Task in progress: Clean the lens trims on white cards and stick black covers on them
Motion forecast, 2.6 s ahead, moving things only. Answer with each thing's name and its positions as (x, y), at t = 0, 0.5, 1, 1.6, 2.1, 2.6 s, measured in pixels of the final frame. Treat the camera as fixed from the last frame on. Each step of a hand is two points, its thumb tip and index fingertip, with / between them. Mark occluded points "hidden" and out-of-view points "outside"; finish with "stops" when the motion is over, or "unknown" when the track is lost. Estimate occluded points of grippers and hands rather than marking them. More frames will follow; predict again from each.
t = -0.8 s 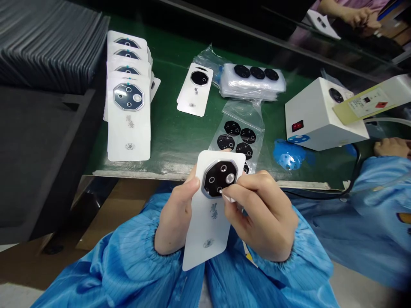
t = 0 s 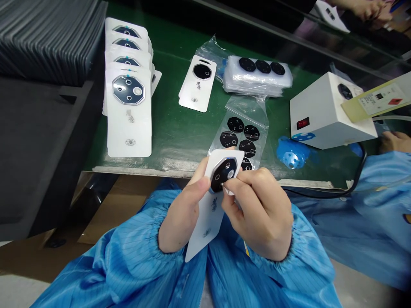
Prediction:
white card with black octagonal lens trim: (213, 204) (221, 213) (224, 213) (224, 203) (226, 212) (226, 214)
small white cleaning wipe: (228, 191) (259, 225) (250, 216) (241, 205) (249, 211) (260, 218)
left hand: (213, 171)/(232, 152) (190, 175)/(229, 140) (204, 181)/(234, 140) (216, 186)/(246, 154) (200, 173)/(240, 146) (200, 174)/(242, 151)
right hand: (232, 186)/(225, 193) (252, 218)/(255, 222) unknown

